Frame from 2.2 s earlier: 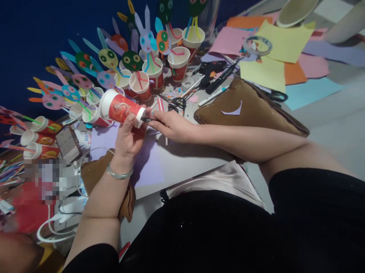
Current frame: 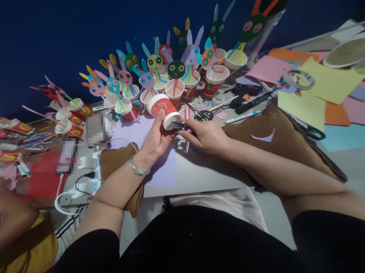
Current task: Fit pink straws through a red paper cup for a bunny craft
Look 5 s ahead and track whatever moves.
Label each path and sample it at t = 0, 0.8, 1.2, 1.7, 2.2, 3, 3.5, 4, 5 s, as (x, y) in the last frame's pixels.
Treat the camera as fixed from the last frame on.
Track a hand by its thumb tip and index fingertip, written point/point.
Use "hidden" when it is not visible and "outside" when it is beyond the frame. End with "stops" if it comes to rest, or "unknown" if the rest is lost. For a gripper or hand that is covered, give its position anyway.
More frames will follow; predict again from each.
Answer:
red paper cup: (164, 111) (181, 122) (170, 120) (170, 118) (170, 117) (171, 115) (169, 113) stops
small dark-handled scissors: (182, 127) (203, 107) (192, 111) (183, 122) (184, 120) (184, 120) (185, 120) (183, 125) (184, 120)
left hand: (164, 105)/(173, 115) (190, 132)/(179, 111) (178, 126)/(162, 101) (180, 125)/(163, 106) (180, 122)/(164, 113) (172, 119)/(171, 119) (176, 121)/(170, 121) stops
right hand: (179, 133)/(182, 128) (190, 113)/(195, 111) (190, 119)/(192, 121) (183, 126)/(190, 131) (183, 124)/(190, 129) (184, 123)/(188, 128) (183, 124)/(188, 126) (181, 122)/(190, 132) (183, 124)/(190, 128)

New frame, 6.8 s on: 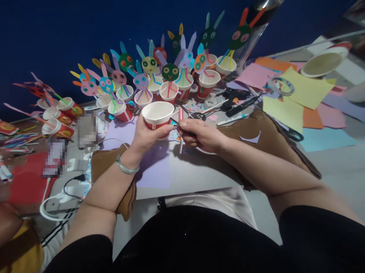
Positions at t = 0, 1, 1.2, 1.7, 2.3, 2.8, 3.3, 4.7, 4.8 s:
red paper cup: (158, 118) (157, 118) (158, 117) (158, 118) (167, 125) (176, 120) (175, 122) (172, 123) (173, 125)
small dark-handled scissors: (177, 127) (179, 120) (180, 125) (180, 125) (199, 100) (194, 113) (187, 133) (193, 120) (193, 120)
left hand: (175, 127)/(163, 109) (176, 128)/(157, 106) (176, 128)/(158, 107) (176, 128)/(158, 107) (168, 121)/(170, 115) (173, 124)/(166, 106) (182, 137)/(172, 110) (181, 139)/(174, 114) (181, 139)/(175, 116)
right hand: (177, 122)/(182, 133) (177, 125)/(185, 128) (178, 119)/(184, 131) (178, 121)/(185, 132) (188, 108)/(193, 110) (180, 118)/(188, 119) (175, 138)/(170, 129) (177, 127)/(184, 124) (179, 126)/(185, 121)

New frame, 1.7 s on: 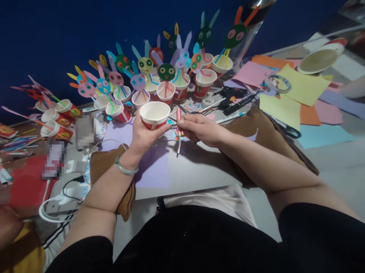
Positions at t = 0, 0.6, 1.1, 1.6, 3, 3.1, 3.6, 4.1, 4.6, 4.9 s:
red paper cup: (155, 118) (163, 125) (172, 119) (172, 121) (169, 123) (170, 124) (165, 121) (160, 116) stops
small dark-handled scissors: (177, 124) (195, 99) (190, 113) (184, 133) (189, 119) (189, 120) (192, 115) (176, 125) stops
left hand: (173, 128)/(155, 107) (164, 120)/(167, 115) (170, 124)/(163, 106) (180, 136)/(169, 110) (178, 138)/(171, 114) (178, 138)/(172, 115) (173, 130)/(167, 111) (169, 126)/(160, 105) (171, 129)/(158, 106) (170, 129)/(157, 106)
right hand: (175, 120)/(182, 131) (184, 107)/(190, 109) (177, 118)/(185, 118) (171, 137)/(167, 128) (174, 126)/(181, 123) (175, 126)/(182, 120) (175, 122)/(184, 115) (172, 131)/(179, 133) (174, 128)/(182, 133) (174, 128)/(181, 133)

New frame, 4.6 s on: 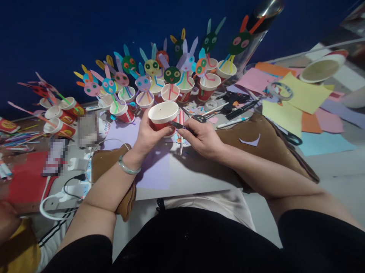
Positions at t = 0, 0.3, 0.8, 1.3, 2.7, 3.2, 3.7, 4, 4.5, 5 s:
red paper cup: (164, 117) (163, 116) (163, 116) (165, 117) (167, 118) (165, 116) (166, 121) (173, 127) (174, 131) (177, 132)
small dark-handled scissors: (180, 126) (179, 125) (179, 126) (179, 125) (180, 123) (180, 124) (188, 122) (192, 125) stops
left hand: (174, 131)/(163, 107) (174, 130)/(162, 107) (175, 131)/(162, 109) (176, 131)/(164, 109) (172, 124)/(164, 114) (173, 125)/(161, 126) (173, 128)/(158, 105) (177, 138)/(171, 111) (177, 141)/(173, 111) (180, 144)/(176, 112)
right hand: (178, 130)/(185, 135) (178, 130)/(185, 135) (178, 129)/(184, 134) (178, 129)/(184, 135) (179, 127)/(183, 131) (178, 127)/(183, 131) (180, 128)/(186, 129) (181, 130)/(184, 122) (182, 132)/(189, 131) (183, 131)/(190, 130)

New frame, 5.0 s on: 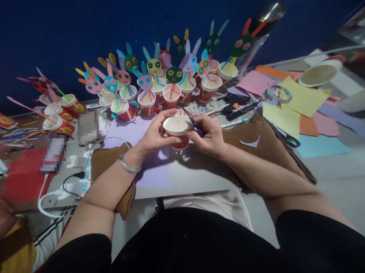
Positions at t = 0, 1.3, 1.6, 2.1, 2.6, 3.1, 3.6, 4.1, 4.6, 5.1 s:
red paper cup: (179, 131) (175, 125) (167, 118) (165, 117) (165, 117) (167, 116) stops
small dark-handled scissors: (195, 125) (198, 121) (184, 130) (178, 129) (179, 128) (180, 126) stops
left hand: (181, 143)/(177, 111) (180, 138)/(169, 103) (173, 131)/(159, 98) (171, 126)/(156, 99) (172, 126)/(156, 98) (174, 129)/(163, 104) (174, 127)/(162, 107) (175, 127)/(163, 110) (173, 125)/(163, 116) (171, 124)/(163, 121)
right hand: (184, 131)/(192, 130) (188, 126)/(194, 119) (178, 135)/(185, 131) (177, 133)/(180, 135) (178, 131)/(181, 134) (178, 130)/(182, 133) (178, 132)/(180, 134) (178, 130)/(180, 133) stops

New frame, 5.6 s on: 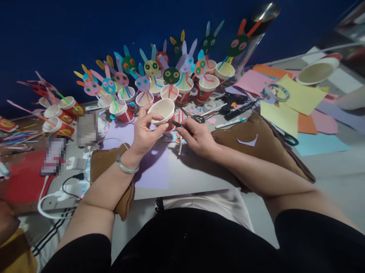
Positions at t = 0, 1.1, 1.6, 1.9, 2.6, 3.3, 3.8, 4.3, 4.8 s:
left hand: (168, 124)/(162, 121) (167, 124)/(163, 125) (165, 124)/(163, 124) (165, 124)/(164, 125) (169, 124)/(164, 116) (174, 125)/(155, 97) (173, 127)/(146, 93) (170, 127)/(162, 99) (174, 129)/(159, 100)
right hand: (176, 129)/(179, 132) (174, 126)/(183, 134) (174, 128)/(180, 133) (176, 128)/(181, 131) (177, 128)/(181, 130) (178, 127)/(179, 125) (178, 125)/(184, 127) (179, 126)/(184, 130) (182, 124)/(184, 125)

